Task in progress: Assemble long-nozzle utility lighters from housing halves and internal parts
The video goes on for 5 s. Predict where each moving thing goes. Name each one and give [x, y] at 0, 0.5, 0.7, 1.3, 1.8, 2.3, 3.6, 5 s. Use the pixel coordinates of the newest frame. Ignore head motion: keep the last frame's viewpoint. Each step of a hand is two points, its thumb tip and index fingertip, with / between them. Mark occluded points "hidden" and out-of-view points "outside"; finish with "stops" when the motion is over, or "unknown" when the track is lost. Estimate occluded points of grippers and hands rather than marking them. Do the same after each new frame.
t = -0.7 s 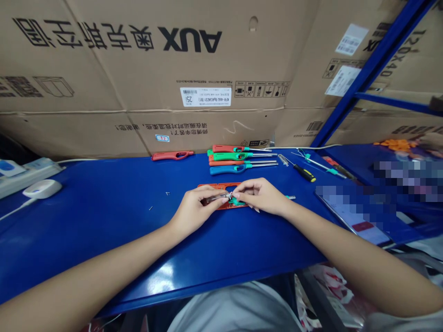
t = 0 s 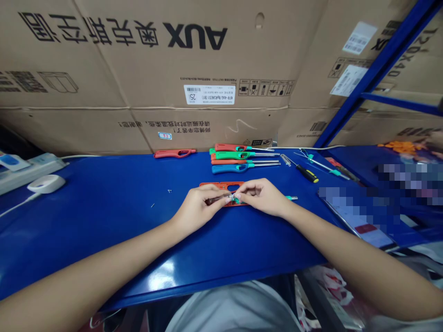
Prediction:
right hand: [234, 197]/[235, 199] [238, 191]/[237, 194] [237, 191]/[238, 194] [234, 198]/[233, 196] [233, 198]/[235, 198] [239, 196]/[236, 195] [239, 204]/[235, 201] [242, 205]/[233, 202]

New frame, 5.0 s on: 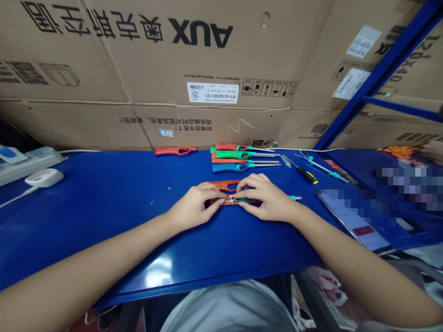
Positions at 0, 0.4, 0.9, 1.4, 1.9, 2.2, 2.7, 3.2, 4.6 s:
orange housing cover half: [223, 184] [223, 184] [226, 184] [236, 174] [231, 193] stops
left hand: [225, 201]/[231, 201] [225, 202]/[230, 200] [222, 198]/[228, 194] [218, 189]/[225, 180] [225, 201]/[229, 189] [223, 205]/[228, 195] [220, 203]/[224, 194] stops
right hand: [241, 204]/[233, 201] [239, 214]/[226, 205] [254, 186]/[241, 186] [252, 178]/[255, 179] [247, 198]/[241, 185] [247, 204]/[240, 193] [243, 204]/[238, 193] [244, 204]/[239, 194] [240, 203]/[236, 191]

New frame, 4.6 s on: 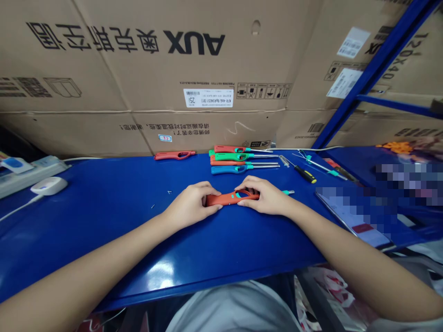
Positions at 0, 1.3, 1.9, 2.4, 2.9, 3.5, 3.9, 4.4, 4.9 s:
orange housing cover half: [228, 197] [226, 199] [225, 200] [224, 200] [225, 198] [223, 190] [223, 189] [223, 195] [224, 195]
left hand: [220, 206]/[222, 198] [217, 208]/[219, 199] [224, 206]/[219, 202] [224, 206]/[219, 202] [225, 204]/[220, 202] [220, 197]/[221, 192] [221, 197]/[221, 194] [224, 206]/[224, 195] [220, 204]/[223, 196]
right hand: [239, 204]/[235, 193] [243, 206]/[231, 194] [253, 203]/[247, 198] [247, 202]/[246, 197] [245, 204]/[239, 196] [241, 199]/[240, 192] [239, 205]/[233, 180] [240, 200]/[232, 194] [241, 202]/[233, 195]

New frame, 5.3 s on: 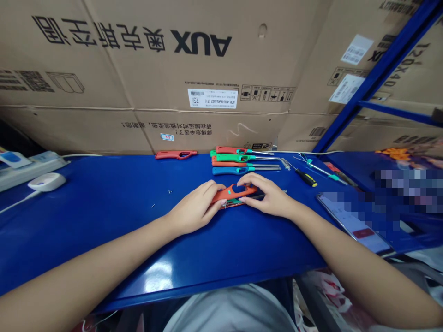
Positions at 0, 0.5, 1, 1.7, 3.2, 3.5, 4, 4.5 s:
orange housing cover half: [226, 194] [226, 199] [225, 200] [226, 202] [225, 202] [227, 209] [226, 198] [222, 186]
orange lighter body with internals and nozzle: [229, 204] [228, 205] [228, 205] [227, 205] [226, 204] [228, 212] [227, 201] [224, 187]
teal nozzle collar: [280, 191] [280, 191] [280, 191] [280, 191] [289, 192] [290, 196] [289, 190] [269, 176]
left hand: [225, 202]/[227, 192] [225, 206]/[226, 198] [220, 207]/[218, 201] [220, 211]/[217, 205] [229, 196]/[230, 208] [230, 216]/[233, 214] [224, 206]/[223, 206] [212, 193]/[216, 187]
right hand: [242, 199]/[238, 188] [239, 203]/[230, 189] [239, 203]/[230, 189] [238, 204]/[228, 194] [238, 206]/[235, 198] [237, 209]/[239, 211] [242, 200]/[246, 199] [267, 177]/[264, 173]

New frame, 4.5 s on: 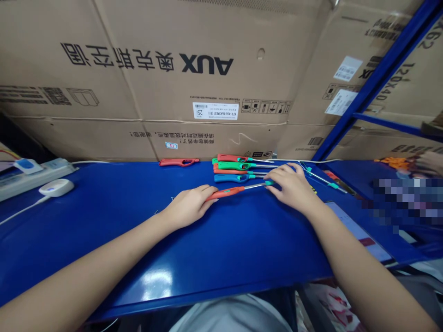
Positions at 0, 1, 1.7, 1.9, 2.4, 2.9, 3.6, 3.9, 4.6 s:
orange housing cover half: [224, 193] [223, 209] [233, 206] [232, 206] [232, 206] [233, 215] [231, 217] [232, 216] [243, 211]
orange lighter body with internals and nozzle: [225, 195] [225, 212] [234, 210] [233, 210] [234, 210] [234, 217] [231, 218] [233, 218] [243, 214]
teal nozzle collar: [269, 184] [246, 206] [257, 199] [257, 199] [257, 200] [259, 202] [262, 203] [264, 203] hidden
black and yellow screwdriver: [303, 184] [303, 184] [303, 184] [298, 177] [288, 159] [183, 201] [182, 204] [189, 195] [247, 175]
small silver screw: [156, 212] [156, 212] [156, 212] [156, 212] [156, 212] [156, 212] [158, 212] [164, 203] [225, 196]
left hand: [214, 200]/[217, 194] [230, 217]/[214, 223] [225, 212]/[224, 205] [222, 215]/[221, 207] [222, 214]/[222, 209] [220, 222]/[222, 217] [215, 221]/[218, 221] [220, 220]/[224, 217] [228, 206]/[228, 195]
right hand: [267, 185]/[264, 181] [248, 208]/[247, 210] [263, 197]/[259, 194] [285, 181]/[286, 174] [293, 163]/[285, 161] [194, 197]/[190, 202] [191, 200]/[187, 205] [195, 193]/[192, 195] [256, 156]/[255, 167]

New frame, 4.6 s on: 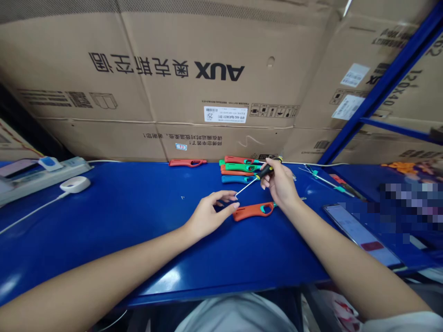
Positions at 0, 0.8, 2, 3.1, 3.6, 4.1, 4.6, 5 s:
black and yellow screwdriver: [260, 175] [258, 175] [259, 178] [253, 184] [254, 184] [252, 186] [248, 186] [249, 183]
small silver screw: [235, 196] [233, 197] [242, 207] [242, 210] hidden hidden hidden hidden
left hand: [238, 205]/[238, 195] [237, 200]/[237, 201] [244, 220]/[245, 206] stops
right hand: [266, 157]/[265, 168] [264, 159]/[262, 169] [251, 184]/[256, 158] [245, 191]/[247, 166] [245, 192]/[248, 167] [239, 192]/[240, 171] [247, 186]/[238, 161] [251, 182]/[239, 159]

